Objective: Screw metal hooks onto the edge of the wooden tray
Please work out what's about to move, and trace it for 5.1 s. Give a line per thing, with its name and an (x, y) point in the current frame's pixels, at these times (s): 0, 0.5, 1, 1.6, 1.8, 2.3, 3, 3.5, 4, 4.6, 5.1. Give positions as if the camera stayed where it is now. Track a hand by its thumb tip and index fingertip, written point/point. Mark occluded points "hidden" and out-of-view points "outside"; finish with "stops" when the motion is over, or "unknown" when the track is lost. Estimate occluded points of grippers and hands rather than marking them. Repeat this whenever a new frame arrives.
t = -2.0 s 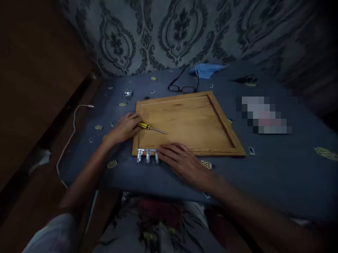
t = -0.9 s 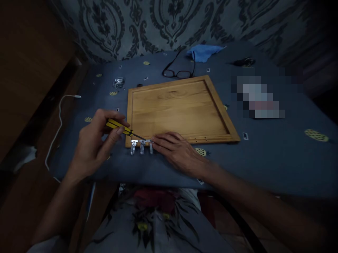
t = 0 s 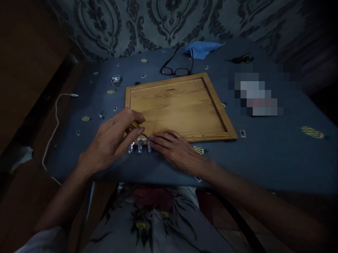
left hand: (141, 129)/(145, 125) (148, 126)/(144, 102) (147, 122)/(146, 106) (141, 128)/(139, 111) (142, 128)/(141, 111) (145, 126)/(145, 114) (145, 128)/(145, 106) (143, 127)/(145, 107) (143, 127)/(147, 107) (136, 129)/(137, 110) (138, 129)/(140, 110)

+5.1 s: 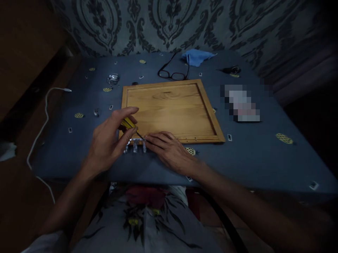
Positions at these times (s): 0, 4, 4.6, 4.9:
yellow and black screwdriver: (132, 127) (151, 121) (141, 118) (125, 127)
left hand: (135, 128)/(138, 110) (135, 126)/(136, 122) (134, 120)/(132, 119) (122, 124)/(120, 118)

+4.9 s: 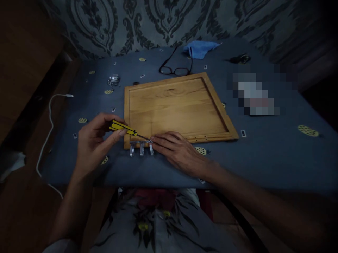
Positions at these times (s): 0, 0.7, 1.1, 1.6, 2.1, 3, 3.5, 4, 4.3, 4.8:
yellow and black screwdriver: (130, 131) (135, 134) (140, 134) (143, 131) (143, 128) (145, 130) (142, 132) (145, 133) (145, 131) (145, 130)
left hand: (127, 129)/(124, 122) (133, 132)/(133, 122) (137, 135)/(146, 120) (150, 131)/(153, 121) (150, 130)/(150, 111) (150, 133)/(156, 114) (145, 134)/(150, 114) (148, 136)/(156, 117) (152, 134)/(155, 119) (149, 134)/(155, 114)

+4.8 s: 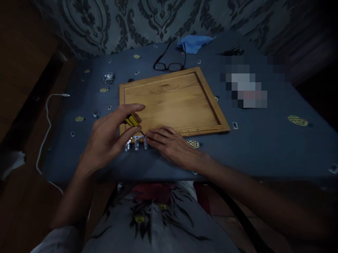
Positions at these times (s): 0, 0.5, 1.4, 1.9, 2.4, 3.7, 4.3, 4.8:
yellow and black screwdriver: (136, 124) (131, 123) (136, 126) (137, 124) (130, 125) (134, 124) (128, 118) (131, 125)
left hand: (140, 127)/(144, 108) (134, 125)/(138, 104) (144, 127)/(146, 108) (140, 126)/(147, 107) (131, 127)/(133, 105) (139, 128)/(143, 109) (126, 115)/(121, 113) (142, 139)/(138, 129)

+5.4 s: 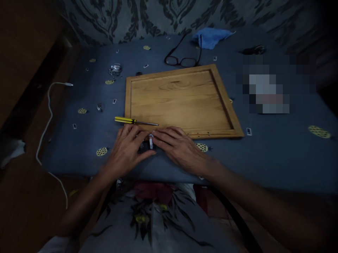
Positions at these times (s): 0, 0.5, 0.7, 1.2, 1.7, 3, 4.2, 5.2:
yellow and black screwdriver: (135, 122) (135, 122) (135, 122) (135, 122) (135, 122) (135, 122) (126, 118) (143, 120)
left hand: (155, 149)/(151, 133) (154, 147)/(151, 135) (153, 149)/(150, 135) (154, 147)/(152, 134) (155, 147)/(152, 135) (133, 146)/(129, 133) (117, 115)/(120, 116) (138, 117)/(139, 114)
right hand: (159, 147)/(149, 140) (167, 147)/(153, 139) (166, 147)/(153, 140) (163, 148)/(152, 141) (163, 148)/(153, 144) (164, 148)/(151, 146) (165, 147)/(152, 145) (162, 149)/(151, 145)

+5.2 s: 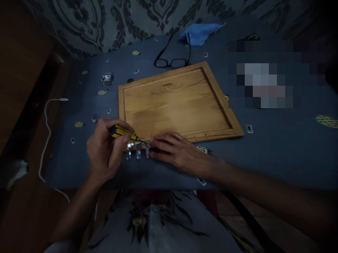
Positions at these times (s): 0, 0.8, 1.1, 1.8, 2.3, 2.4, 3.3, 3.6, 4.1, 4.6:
yellow and black screwdriver: (130, 136) (134, 137) (135, 137) (128, 140) (128, 140) (129, 141) (132, 140) (116, 139) (127, 139) (135, 139)
left hand: (126, 134)/(128, 129) (138, 134)/(130, 119) (137, 139)/(138, 123) (130, 138)/(130, 122) (133, 140)/(136, 124) (132, 139)/(136, 125) (136, 144)/(144, 130) (118, 139)/(116, 121) (126, 141)/(130, 121) (139, 142)/(140, 125)

